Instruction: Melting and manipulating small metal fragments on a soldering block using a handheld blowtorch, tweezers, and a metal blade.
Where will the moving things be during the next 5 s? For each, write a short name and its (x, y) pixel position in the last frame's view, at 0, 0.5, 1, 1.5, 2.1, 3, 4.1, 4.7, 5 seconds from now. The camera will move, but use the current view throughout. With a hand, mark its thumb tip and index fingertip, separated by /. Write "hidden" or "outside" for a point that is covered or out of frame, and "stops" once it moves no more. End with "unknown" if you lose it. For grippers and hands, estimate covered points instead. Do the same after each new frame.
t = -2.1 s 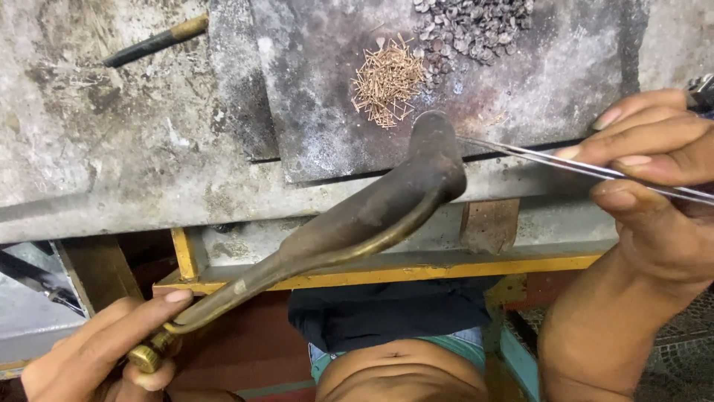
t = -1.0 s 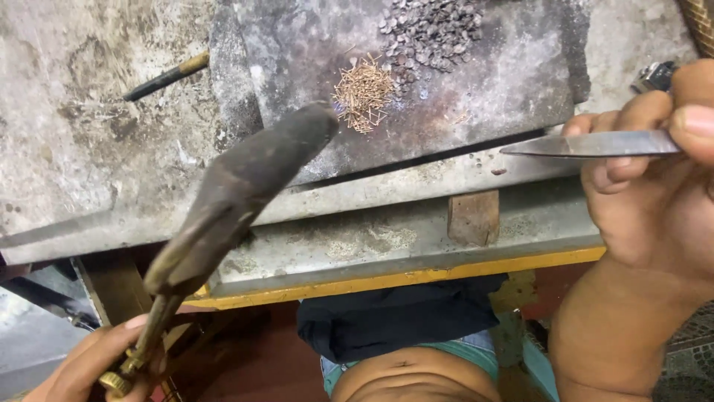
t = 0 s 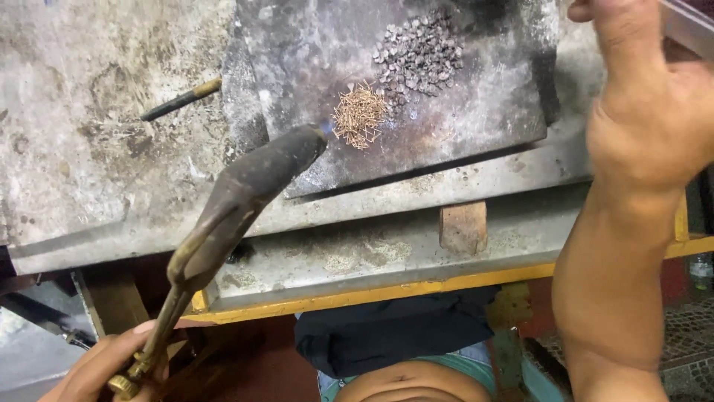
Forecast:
brass handheld blowtorch: (218, 229) (225, 221) (240, 225) (242, 228) (258, 234) (338, 257) (306, 261) (285, 255) (263, 248)
steel tweezers: (686, 25) (555, 136) (543, 142) (540, 169) (532, 164) (542, 186) (560, 145) (559, 158) (558, 144)
left hand: (152, 375)/(161, 315) (139, 365)/(151, 303) (146, 368)/(161, 306) (147, 364)/(162, 307) (155, 356)/(170, 309) (195, 341)/(221, 303) (165, 365)/(193, 309) (157, 395)/(174, 322) outside/(160, 324)
right hand: outside/(597, 8) (530, 133)/(559, 125) (503, 142)/(528, 126) (511, 174)/(539, 159) (510, 172)/(539, 155) (537, 199)/(544, 177) (604, 143)/(581, 155) (600, 153)/(597, 162) (599, 142)/(593, 162)

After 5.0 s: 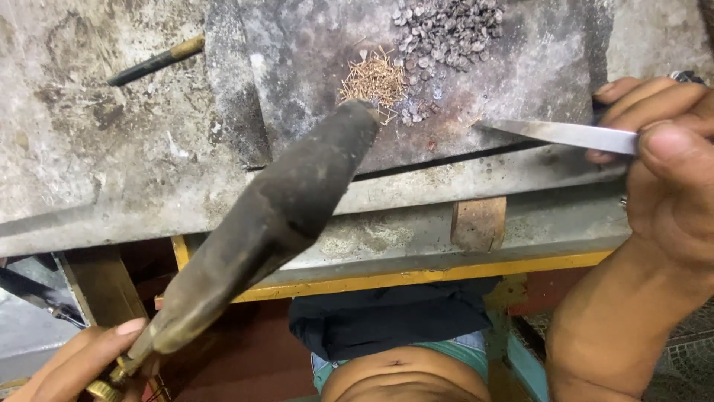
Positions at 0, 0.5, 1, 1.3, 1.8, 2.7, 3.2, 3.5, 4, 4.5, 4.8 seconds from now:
brass handheld blowtorch: (257, 234) (274, 232) (299, 248) (336, 263) (343, 252) (339, 254) (342, 251) (341, 253) (339, 251) (340, 253) (328, 255)
steel tweezers: (602, 138) (601, 124) (605, 148) (580, 174) (582, 177) (571, 180) stops
left hand: (141, 400)/(143, 318) (135, 374)/(152, 310) (138, 372)/(168, 308) (171, 354)/(204, 309) (177, 333)/(209, 301) (174, 344)/(207, 303) (178, 341)/(210, 301) (181, 340)/(212, 301) (181, 343)/(210, 300) (181, 340)/(212, 301) (170, 341)/(206, 303)
right hand: (655, 139)/(641, 162) (651, 108)/(621, 129) (644, 167)/(631, 163) (591, 191)/(618, 177) (596, 184)/(610, 177) (591, 190)/(598, 181) (592, 190)/(598, 181) (590, 189)/(596, 185) (591, 190)/(598, 184) (590, 189)/(598, 184) (589, 189)/(591, 188)

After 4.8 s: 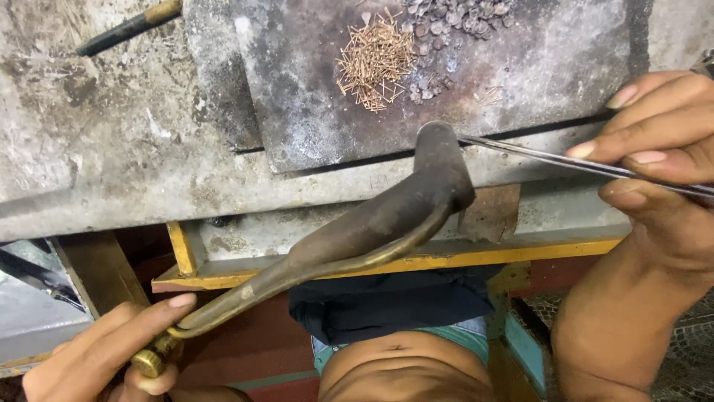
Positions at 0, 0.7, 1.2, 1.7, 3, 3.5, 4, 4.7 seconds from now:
brass handheld blowtorch: (327, 243) (305, 240) (221, 198) (210, 191) (325, 237) (332, 234) (300, 226) (295, 228)
steel tweezers: (595, 168) (593, 167) outside outside (624, 164) (631, 154) (648, 127) (649, 121)
left hand: (158, 336)/(197, 295) (143, 352)/(177, 295) (114, 354)/(126, 299) (125, 348)/(123, 290) (152, 334)/(189, 295) (159, 323)/(199, 289) (152, 341)/(179, 288) (148, 342)/(175, 293)
right hand: (620, 177)/(621, 176) (623, 178)/(631, 170) (669, 115)/(691, 88) outside (601, 170)/(660, 153) (617, 170)/(668, 143) (696, 134)/(672, 158) (699, 124)/(689, 142)

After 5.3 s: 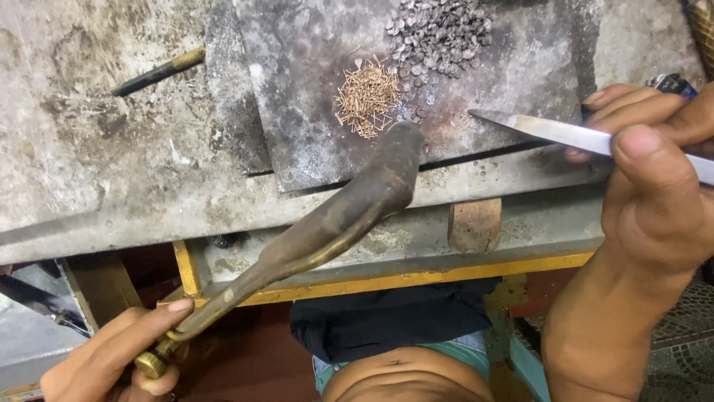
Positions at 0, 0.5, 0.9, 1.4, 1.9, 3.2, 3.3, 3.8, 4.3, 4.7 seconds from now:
brass handheld blowtorch: (303, 240) (324, 257) (336, 253) (337, 253) (334, 251) (334, 251) (335, 252) (337, 250) (310, 251) (293, 250)
steel tweezers: (594, 141) (582, 173) (574, 179) (571, 178) (566, 177) stops
left hand: (161, 344)/(190, 296) (167, 353)/(203, 306) (175, 332)/(207, 304) (181, 344)/(208, 304) (182, 341)/(205, 305) (185, 341)/(208, 302) (179, 333)/(207, 304) (181, 335)/(210, 302) (159, 356)/(191, 305) (160, 362)/(175, 307)
right hand: (625, 138)/(632, 147) (596, 185)/(625, 172) (590, 187)/(603, 175) (590, 187)/(602, 182) (584, 186)/(594, 180) (581, 188)/(586, 188) stops

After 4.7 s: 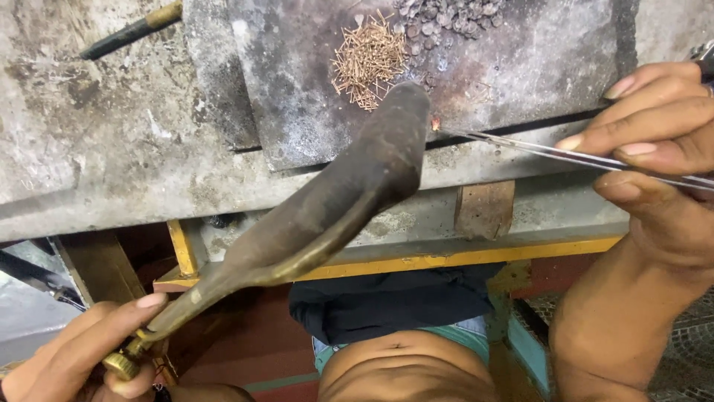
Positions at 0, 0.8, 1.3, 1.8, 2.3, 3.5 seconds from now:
brass handheld blowtorch: (290, 232) (224, 199) (209, 193) (230, 195) (238, 199) (304, 236)
steel tweezers: (589, 160) (665, 88) outside (598, 160) (613, 159) (617, 146)
small metal fragment: (435, 124) (503, 32) hidden hidden hidden hidden
small metal fragment: hidden hidden hidden (427, 84) (443, 113) (425, 106)
left hand: (149, 346)/(163, 291) (115, 369)/(123, 290) (109, 345)/(118, 287) (109, 347)/(128, 288) (116, 343)/(133, 290) (145, 333)/(173, 295)
right hand: (613, 171)/(620, 168) (710, 131)/(698, 114) outside/(697, 50) (565, 150)/(614, 151) (597, 164)/(645, 156) (655, 117)/(672, 141)

